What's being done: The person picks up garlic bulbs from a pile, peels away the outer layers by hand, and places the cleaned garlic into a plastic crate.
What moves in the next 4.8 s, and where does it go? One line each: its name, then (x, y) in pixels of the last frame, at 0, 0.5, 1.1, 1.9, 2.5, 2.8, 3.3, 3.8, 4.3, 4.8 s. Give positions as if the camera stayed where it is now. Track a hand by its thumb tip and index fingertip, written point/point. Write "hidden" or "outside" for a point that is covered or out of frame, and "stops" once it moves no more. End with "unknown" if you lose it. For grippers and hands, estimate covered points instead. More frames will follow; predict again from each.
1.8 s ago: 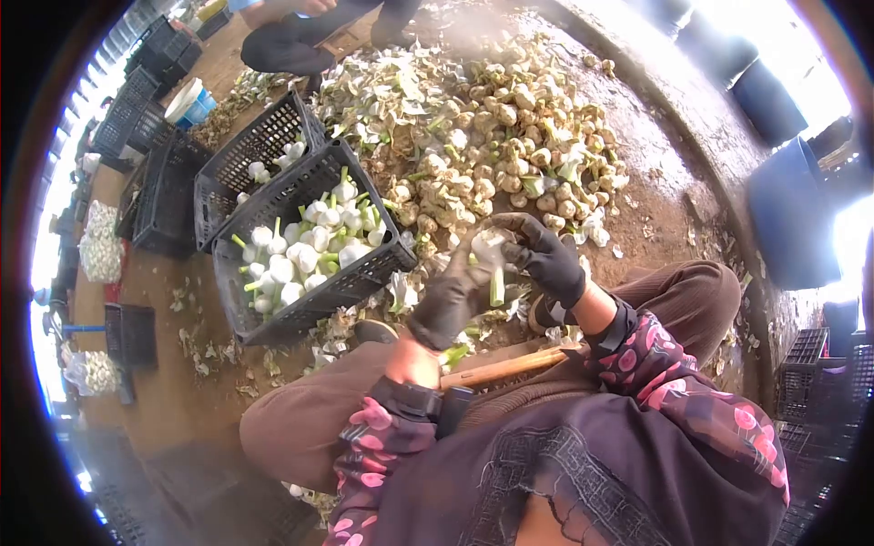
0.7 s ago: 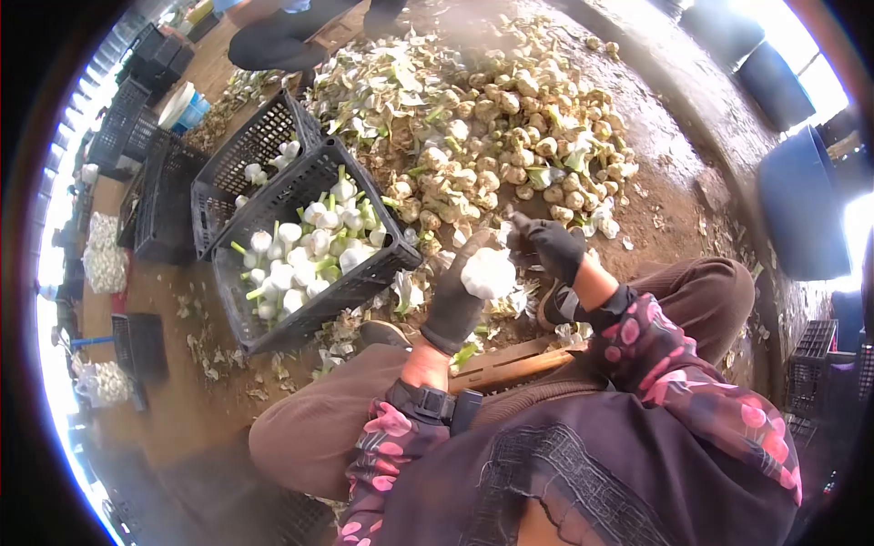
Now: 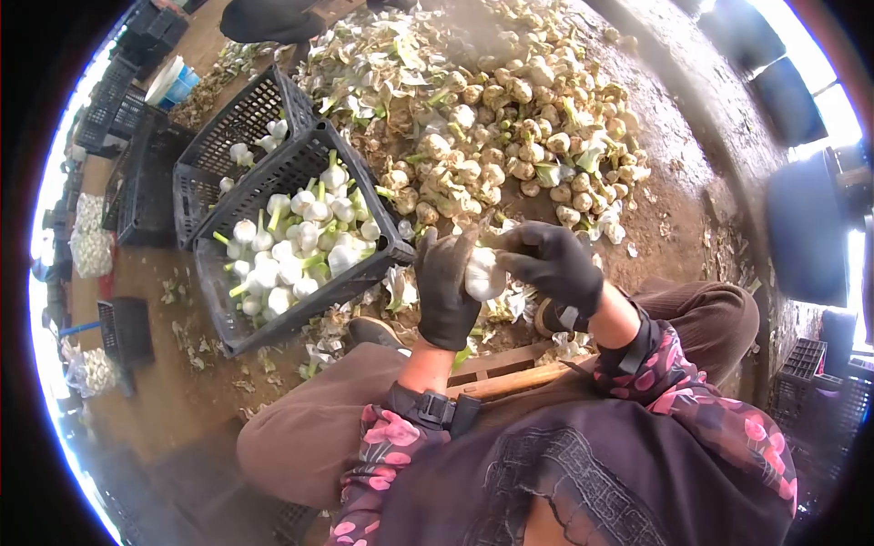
garlic bulb: (482, 273) (351, 250) (279, 213) stops
garlic bulb: hidden hidden (495, 82) (481, 263) (497, 277) (533, 298) (488, 270) (492, 277) (524, 314) (491, 296)
left hand: (490, 268)/(477, 230) (390, 240)/(384, 215) (428, 241)/(421, 225) (450, 259)/(462, 260) (490, 288)/(506, 262) (489, 303)/(481, 283) (508, 291)/(465, 248) (500, 300)/(471, 250) (521, 330)/(534, 291) (500, 326)/(518, 296)
right hand: (503, 260)/(499, 252) (549, 249)/(551, 243) (498, 102)/(506, 78) (480, 299)/(485, 237) (497, 288)/(489, 257) (563, 263)/(522, 243) (518, 262)/(511, 259) (520, 299)/(526, 301) (535, 215)/(542, 220) (525, 299)/(521, 278)

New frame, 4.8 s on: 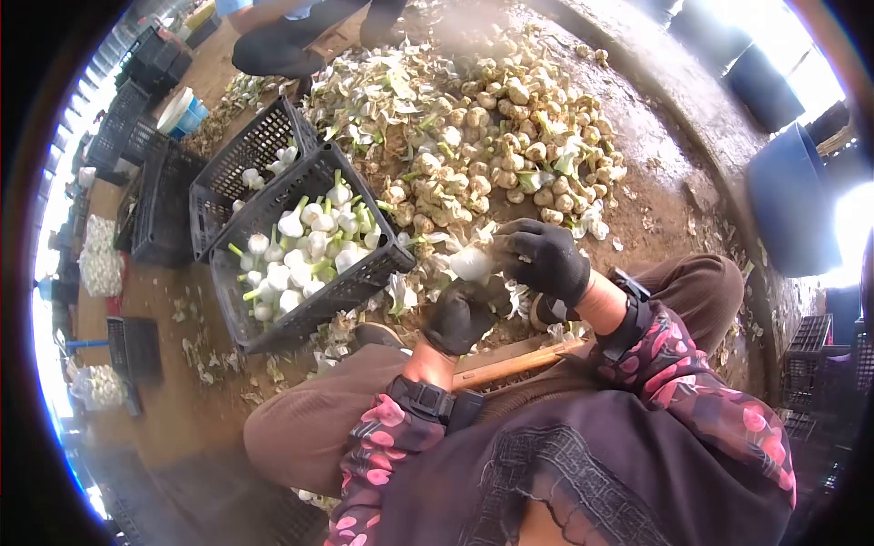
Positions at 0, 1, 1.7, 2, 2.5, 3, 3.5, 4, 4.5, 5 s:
garlic bulb: (472, 263) (500, 276) (495, 276) (495, 290) (494, 292) (489, 276) (464, 259) (323, 240) (293, 239) (293, 239)
left hand: (484, 292)/(497, 265) (497, 275)/(498, 257) (479, 270)/(487, 251) (482, 279)/(492, 264) (485, 276)/(495, 265) (473, 260)/(476, 249) (457, 255)/(459, 248) (376, 250)/(371, 235) (449, 254)/(448, 242) (502, 286)/(510, 274)
right hand: (502, 262)/(496, 243) (540, 219)/(545, 221) (523, 285)/(516, 255) (523, 295)/(522, 269) (522, 280)/(523, 271) (521, 273)/(520, 256) (526, 308)/(529, 300) (516, 287)/(517, 283) (548, 138)/(563, 130) (486, 232)/(484, 227)

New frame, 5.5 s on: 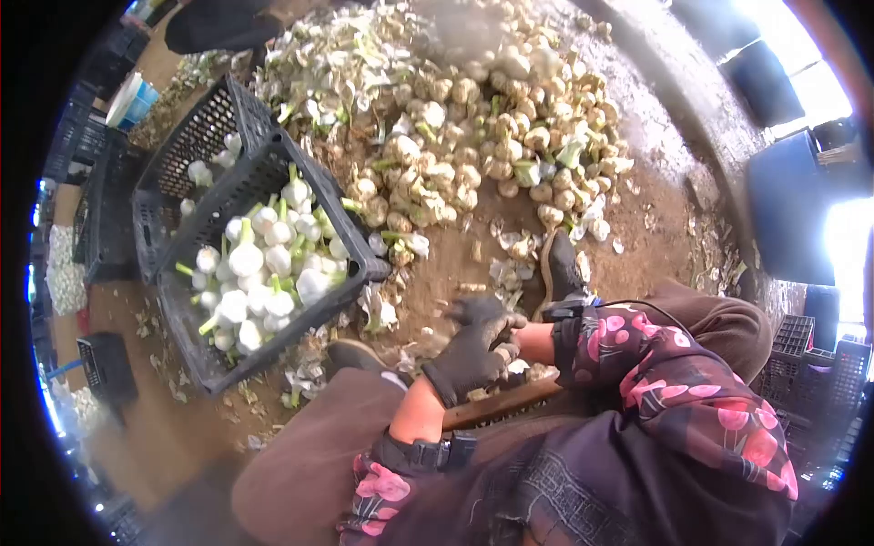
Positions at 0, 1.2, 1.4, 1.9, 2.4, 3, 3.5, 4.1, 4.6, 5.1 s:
garlic bulb: hidden (514, 50) (466, 130) (447, 310) (464, 356) (502, 332) (507, 341) (473, 320) (470, 321) (491, 339)
left hand: (510, 350)/(518, 324) (446, 310)/(446, 289) (435, 279)/(434, 263) (407, 303)/(415, 302) (443, 357)/(431, 311) (471, 369)/(478, 309) (481, 372)/(466, 339) (491, 337)/(443, 296) (488, 342)/(443, 305) (498, 371)/(481, 308)
right hand: (470, 323)/(457, 310) (507, 58)/(515, 55) (488, 123)/(455, 115) (477, 356)/(436, 262) (484, 379)/(480, 339) (507, 284)/(469, 304) (548, 326)/(497, 298) (501, 336)/(512, 315) (499, 329)/(506, 313) (518, 244)/(515, 233)

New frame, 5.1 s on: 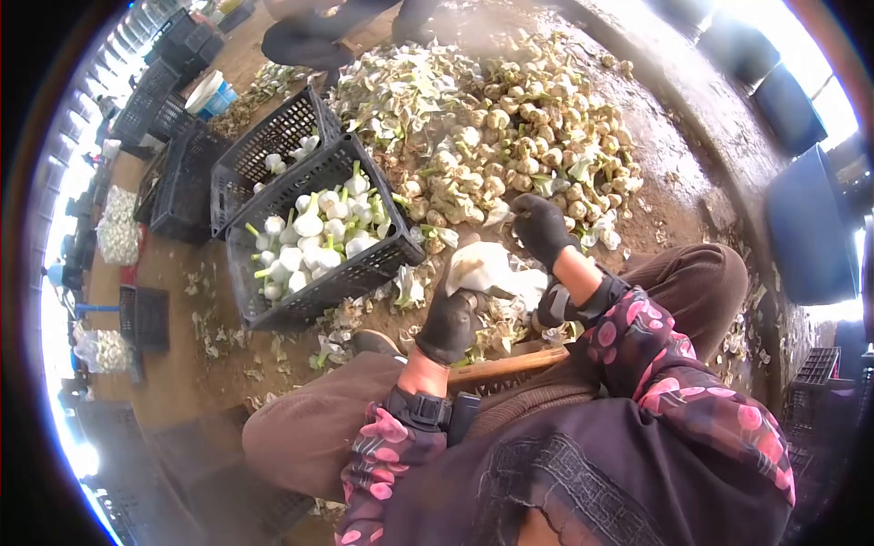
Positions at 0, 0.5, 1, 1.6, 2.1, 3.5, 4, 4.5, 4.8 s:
garlic bulb: (478, 266) (462, 257) (453, 270) (450, 230) hidden hidden hidden hidden hidden
left hand: (481, 293)/(473, 243) (461, 285)/(443, 239) (464, 273)/(466, 256) (467, 303)/(471, 295) (475, 307)/(474, 297) (465, 299)/(463, 284) (445, 305)/(445, 289) (447, 297)/(443, 280) (426, 277)/(423, 264)
right hand: (518, 221)/(517, 215) (480, 251)/(482, 244) (512, 219)/(523, 222) (446, 212)/(436, 211) (540, 163)/(546, 159) (440, 221)/(430, 207) (454, 141)/(454, 137) (428, 199)/(431, 180) (423, 207)/(432, 195)

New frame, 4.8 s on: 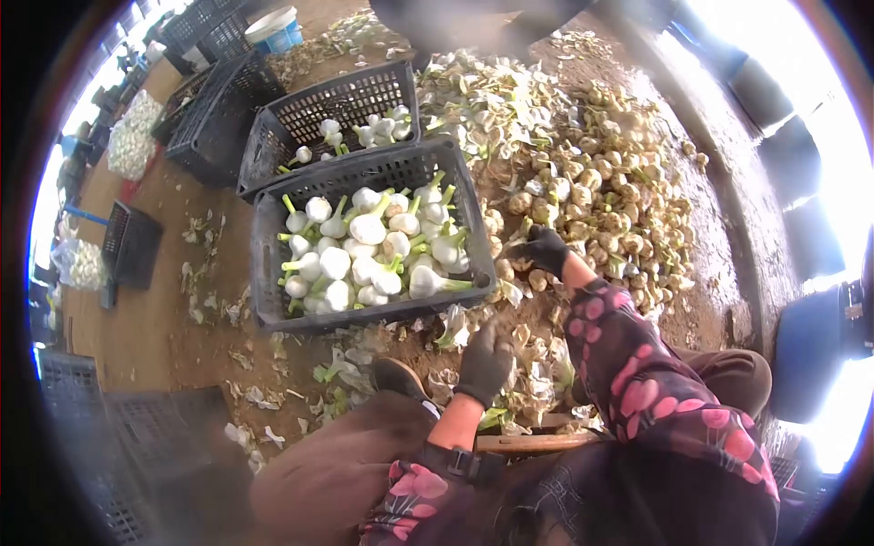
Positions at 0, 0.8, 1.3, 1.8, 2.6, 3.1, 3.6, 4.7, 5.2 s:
garlic bulb: (520, 257) (558, 355) (567, 363) (574, 350) (567, 350) (560, 348) (556, 350) (548, 347) hidden
left hand: (504, 341)/(499, 322) (531, 345)/(556, 333) (550, 354)/(554, 350) (551, 367)/(563, 323) (563, 368)/(553, 323) (564, 374)/(548, 329) (556, 388)/(568, 343) (548, 377)/(560, 348) (467, 311)/(463, 295)
right hand: (509, 255)/(517, 243) (563, 371)/(565, 327) (567, 388)/(572, 342) (590, 339)/(574, 324) (590, 347)/(573, 335) (581, 346)/(578, 351) (587, 337)/(583, 328) (580, 333)/(574, 319) (528, 263)/(532, 254)

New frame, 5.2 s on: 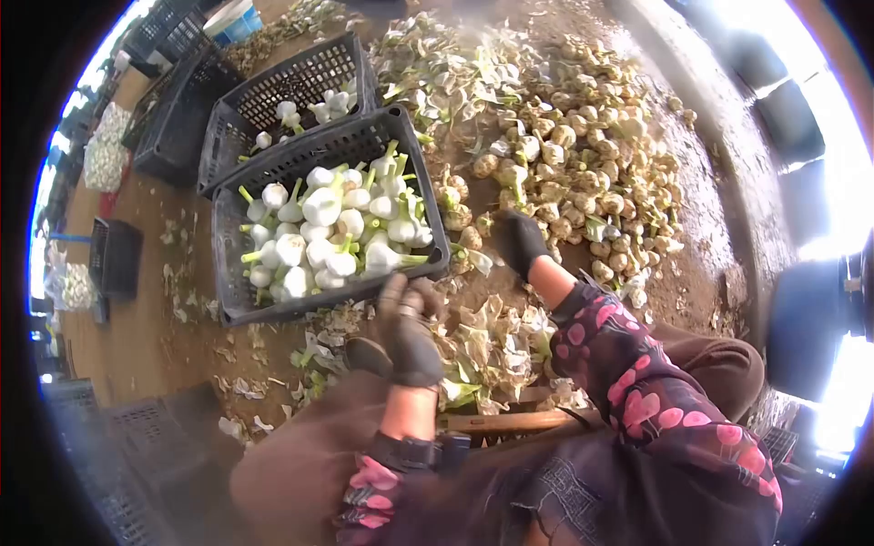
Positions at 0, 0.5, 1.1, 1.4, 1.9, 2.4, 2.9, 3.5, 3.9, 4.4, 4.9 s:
garlic bulb: hidden (499, 223) (515, 327) (539, 320) (528, 329) (534, 341) (539, 319) (517, 327) (525, 341) (504, 348) (490, 363)
left hand: (413, 292)/(410, 274) (463, 309)/(448, 270) (499, 343)/(507, 303) (524, 336)/(532, 317) (501, 332)/(506, 310) (502, 339)/(523, 311) (513, 354)/(500, 313) (520, 355)/(506, 302) (515, 375)/(532, 323) (508, 379)/(525, 346) (499, 368)/(518, 346)
right hand: (492, 231)/(496, 220) (487, 233)/(487, 226) (595, 279)/(585, 269) (540, 346)/(541, 295) (528, 360)/(530, 304) (543, 328)/(523, 309) (572, 310)/(549, 295) (543, 325)/(542, 326) (572, 293)/(568, 298) (562, 325)/(552, 312) (552, 280)/(558, 275)

